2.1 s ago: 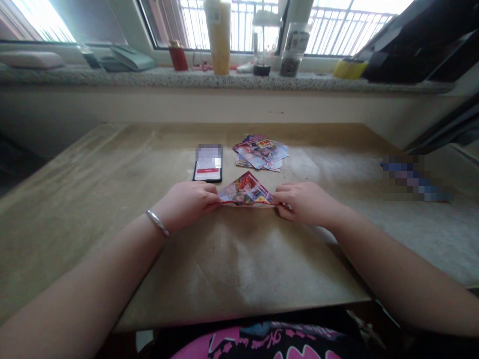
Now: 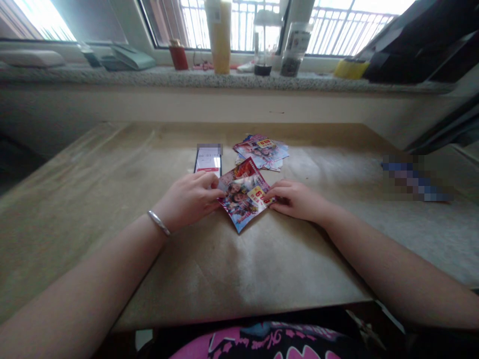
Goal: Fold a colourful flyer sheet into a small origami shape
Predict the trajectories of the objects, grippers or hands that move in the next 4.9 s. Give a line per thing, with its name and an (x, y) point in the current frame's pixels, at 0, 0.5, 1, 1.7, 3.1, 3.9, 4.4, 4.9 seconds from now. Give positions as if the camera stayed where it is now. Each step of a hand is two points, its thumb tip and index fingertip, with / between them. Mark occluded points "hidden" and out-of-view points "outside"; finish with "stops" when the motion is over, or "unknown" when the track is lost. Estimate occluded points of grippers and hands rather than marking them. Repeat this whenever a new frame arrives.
left hand: (222, 202)/(222, 199) (222, 209)/(222, 212) (228, 217)/(238, 209) (231, 220)/(226, 213) (230, 196)/(223, 199) (230, 199)/(232, 201) (230, 207)/(234, 204) (232, 208)/(233, 206)
right hand: (272, 205)/(265, 204) (271, 204)/(264, 208) (266, 205)/(258, 209) (262, 206)/(259, 210) (258, 204)/(253, 204) stops

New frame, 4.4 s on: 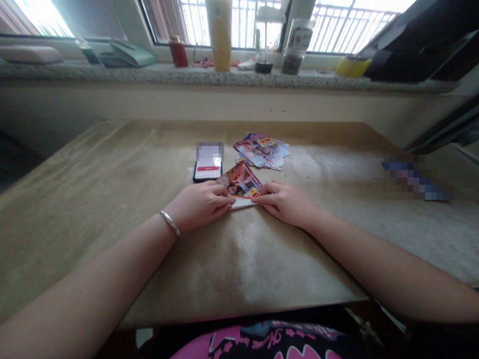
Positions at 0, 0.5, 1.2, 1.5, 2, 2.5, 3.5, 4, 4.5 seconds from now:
left hand: (231, 205)/(234, 202) (233, 206)/(233, 205) (236, 210)/(242, 201) (238, 211)/(244, 201) (239, 215)/(248, 203) (239, 217)/(249, 204) (237, 214)/(250, 205) stops
right hand: (260, 204)/(252, 203) (259, 202)/(251, 203) (261, 202)/(255, 202) (263, 201)/(259, 204) (263, 202)/(258, 205) (262, 205)/(253, 207) (274, 199)/(267, 205) (280, 198)/(274, 204) (286, 198)/(280, 205)

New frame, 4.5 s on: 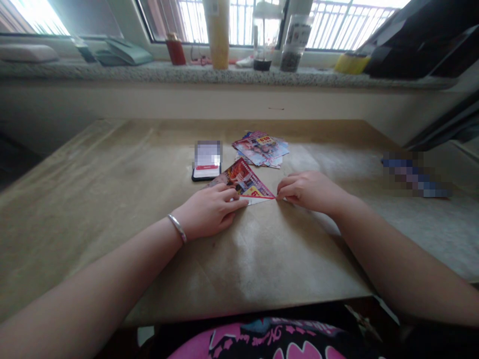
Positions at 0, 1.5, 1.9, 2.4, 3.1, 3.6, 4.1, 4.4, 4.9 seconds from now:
left hand: (236, 212)/(251, 203) (241, 214)/(252, 206) (236, 210)/(246, 209) (230, 208)/(241, 211) (225, 207)/(236, 215) (216, 209)/(229, 218) (214, 210)/(223, 219) (212, 210)/(222, 220) (207, 211)/(220, 220)
right hand: (286, 195)/(280, 202) (264, 204)/(257, 206) (265, 203)/(257, 206) (266, 203)/(257, 206) (266, 203)/(257, 207) (267, 203)/(257, 206) (267, 204)/(258, 207) (267, 204)/(257, 207) (274, 202)/(265, 207)

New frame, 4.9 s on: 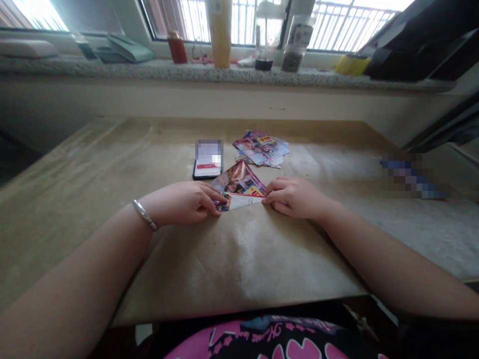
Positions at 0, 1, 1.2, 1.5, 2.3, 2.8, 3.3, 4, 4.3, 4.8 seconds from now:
colourful flyer sheet: (240, 186) (245, 188) (246, 187) (256, 195) (253, 196) (248, 192) (251, 195) (261, 194) (264, 192) (268, 191)
left hand: (207, 209)/(220, 219) (229, 209)/(239, 197) (231, 209)/(243, 201) (236, 210)/(250, 209) (230, 200)/(240, 199) (233, 202)/(235, 187) (236, 205)/(240, 201) (240, 208)/(247, 205) (240, 208)/(249, 202) (238, 215)/(253, 199)
right hand: (274, 201)/(265, 206) (285, 189)/(278, 194) (283, 185)/(276, 185) (277, 184)/(266, 175) (279, 184)/(272, 193) (276, 198)/(262, 200) (276, 207)/(272, 213) (275, 196)/(280, 198) (278, 193)/(281, 196) (281, 192)/(283, 194)

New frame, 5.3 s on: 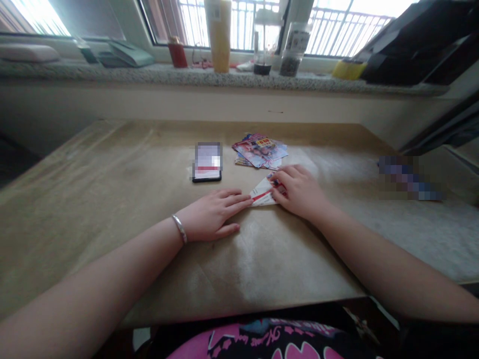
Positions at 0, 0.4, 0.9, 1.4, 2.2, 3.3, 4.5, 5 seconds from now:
colourful flyer sheet: (265, 193) (259, 195) (257, 197) (257, 197) stops
left hand: (240, 227)/(254, 203) (240, 221)/(256, 203) (238, 211)/(251, 208) (237, 210)/(248, 208) (235, 210)/(249, 207) (239, 209)/(250, 207) (231, 207)/(242, 212) (228, 208)/(237, 214)
right hand: (273, 189)/(273, 182) (262, 198)/(264, 200) (260, 197)/(263, 198) (260, 198)/(264, 199) (253, 200)/(258, 201) stops

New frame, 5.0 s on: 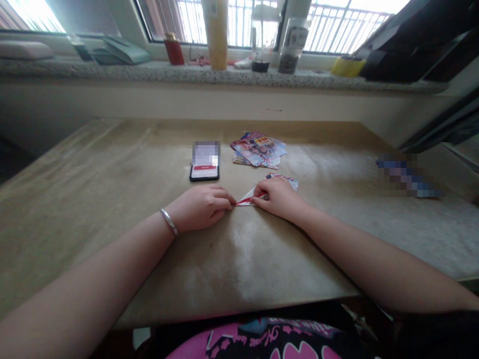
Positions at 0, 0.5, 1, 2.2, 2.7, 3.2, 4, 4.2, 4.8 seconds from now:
colourful flyer sheet: (251, 197) (250, 197) (247, 198) (255, 193) (248, 191) (253, 191) (255, 187) stops
left hand: (224, 207)/(234, 213) (232, 210)/(245, 207) (232, 209)/(246, 207) (233, 208)/(244, 207) (233, 207)/(243, 203) (232, 206)/(241, 204) (232, 209)/(243, 205) (232, 209)/(243, 205) (229, 208)/(230, 209)
right hand: (251, 200)/(257, 200) (250, 199)/(255, 198) (252, 201)/(246, 206) (265, 204)/(261, 210) (254, 204)/(250, 207) (263, 204)/(262, 207) (267, 198)/(265, 201) (270, 197)/(267, 200) (282, 197)/(279, 202)

